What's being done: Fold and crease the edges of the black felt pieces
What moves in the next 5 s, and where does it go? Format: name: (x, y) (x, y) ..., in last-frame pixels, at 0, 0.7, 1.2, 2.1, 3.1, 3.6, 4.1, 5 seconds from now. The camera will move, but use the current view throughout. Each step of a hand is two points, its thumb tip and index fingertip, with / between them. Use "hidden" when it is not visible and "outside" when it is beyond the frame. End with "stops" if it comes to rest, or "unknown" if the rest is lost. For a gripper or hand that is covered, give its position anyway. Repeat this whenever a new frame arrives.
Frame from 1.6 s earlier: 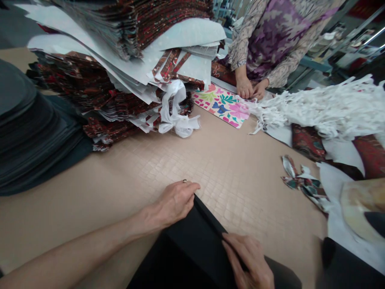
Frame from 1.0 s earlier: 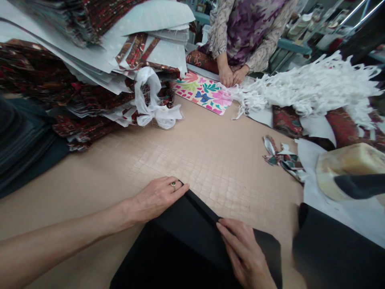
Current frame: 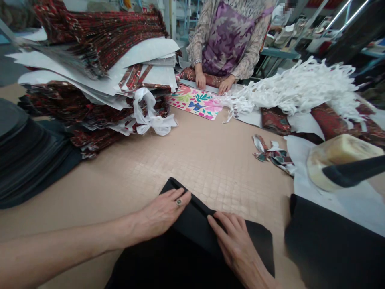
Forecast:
black felt piece: (183, 242) (205, 253) (212, 252) (220, 254) (199, 231) (202, 229) (198, 229) (197, 229)
left hand: (174, 207)/(188, 199) (206, 224)/(212, 224) (196, 228)/(217, 221) (201, 233)/(223, 220) (221, 248)/(251, 229) (229, 246)/(257, 230) (232, 242)/(255, 228) (262, 239)/(256, 244)
right hand: (221, 231)/(207, 219) (225, 223)/(219, 224) (266, 238)/(251, 230) (292, 255)/(270, 237) (292, 257)/(272, 240) (292, 255)/(272, 235) (303, 262)/(283, 244) (276, 246)/(270, 247)

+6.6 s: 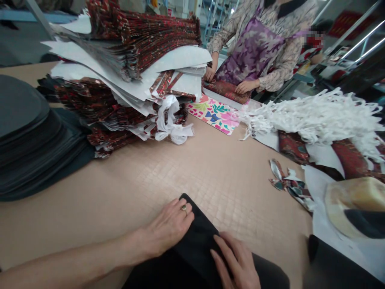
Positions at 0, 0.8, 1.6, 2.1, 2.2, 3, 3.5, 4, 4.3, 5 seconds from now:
black felt piece: (196, 253) (179, 242) (178, 239) (187, 249) (191, 253) (198, 267) (202, 277) outside outside outside
left hand: (181, 220)/(189, 223) (185, 205)/(185, 204) (185, 197)/(183, 204) (181, 198)/(187, 199) (183, 198)/(189, 202) (179, 222)/(197, 212) (181, 212)/(194, 204) (212, 254)/(231, 255) (211, 261)/(231, 252) (216, 265)/(238, 254)
right hand: (215, 252)/(214, 237) (190, 206)/(191, 210) (192, 209)/(186, 198) (222, 246)/(219, 241) (226, 249)/(223, 246) (236, 261)/(221, 247) (238, 262)/(224, 247) (257, 267)/(245, 262) (276, 279)/(260, 269) outside

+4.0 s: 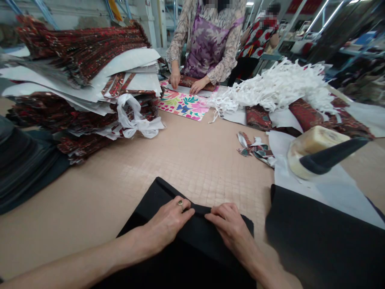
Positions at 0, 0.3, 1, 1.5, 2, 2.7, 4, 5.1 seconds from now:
black felt piece: (186, 247) (191, 247) (201, 244) (183, 230) (180, 226) (179, 228) (174, 228) (156, 222)
left hand: (179, 218)/(196, 216) (180, 225)/(198, 215) (186, 228)/(207, 216) (211, 237)/(235, 224) (220, 243)/(240, 224) (202, 231)/(219, 216) (155, 219)/(164, 221) (155, 199)/(164, 180)
right hand: (213, 218)/(205, 218) (229, 222)/(218, 220) (263, 238)/(248, 229) (264, 241)/(248, 228) (273, 240)/(259, 224) (260, 245)/(248, 224) (193, 215)/(189, 210) (170, 212)/(174, 204)

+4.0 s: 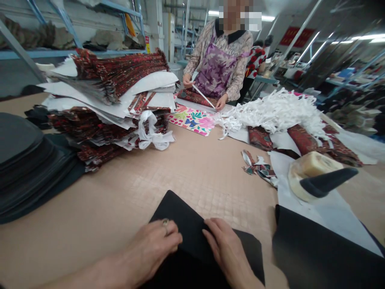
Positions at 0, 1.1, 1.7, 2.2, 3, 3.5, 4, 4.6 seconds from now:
black felt piece: (192, 245) (173, 238) (167, 227) (166, 228) (170, 232) (182, 232) (178, 242) (166, 228)
left hand: (173, 234)/(181, 236) (172, 213)/(178, 194) (167, 204)/(173, 193) (165, 205)/(172, 196) (162, 211)/(171, 212) (158, 244)/(164, 251) (170, 221)/(176, 215) (169, 198)/(169, 199)
right hand: (211, 232)/(205, 227) (187, 228)/(189, 220) (181, 211)/(183, 210) (184, 212)/(179, 206) (189, 234)/(187, 219) (184, 261)/(189, 243) (215, 258)/(212, 222) (171, 200)/(173, 200)

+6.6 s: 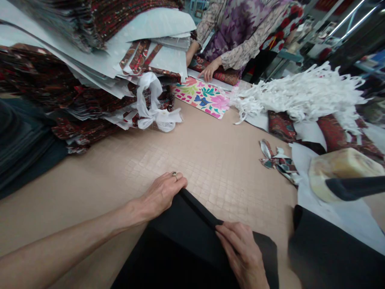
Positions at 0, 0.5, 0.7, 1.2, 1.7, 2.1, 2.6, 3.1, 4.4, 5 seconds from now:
black felt piece: (186, 247) (187, 250) (189, 251) (192, 254) (194, 258) (214, 271) (220, 268) (226, 270) (209, 248) (208, 246)
left hand: (175, 185)/(183, 191) (172, 204)/(184, 195) (171, 208)/(189, 197) (170, 206)/(186, 194) (164, 198)/(178, 189) (216, 238)/(227, 238) (205, 246)/(223, 230) (205, 248)/(226, 231) (244, 255)/(263, 241) (245, 259)/(263, 243)
right hand: (223, 234)/(216, 228) (231, 240)/(217, 230) (231, 240)/(216, 229) (232, 241)/(216, 231) (233, 241)/(218, 232) (244, 244)/(237, 239) (283, 257)/(270, 249) (298, 271)/(278, 253) (297, 267)/(282, 252) (295, 276)/(280, 255)

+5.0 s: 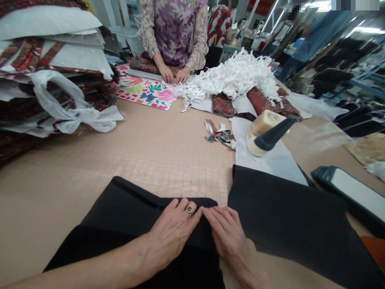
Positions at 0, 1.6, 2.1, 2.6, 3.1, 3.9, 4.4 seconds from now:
black felt piece: (141, 229) (134, 260) (110, 253) (98, 239) (100, 233) (94, 227) (100, 229)
left hand: (186, 229)/(202, 209) (95, 226)/(110, 229) (94, 223)/(108, 218) (90, 202)/(94, 211) (101, 204)/(109, 193) (105, 186)/(108, 190) (107, 185)/(110, 191)
right hand: (217, 224)/(204, 212) (203, 238)/(201, 239) (134, 212)/(136, 204) (125, 212)/(131, 197) (110, 202)/(121, 200) (115, 192)/(106, 185) (124, 198)/(117, 189)

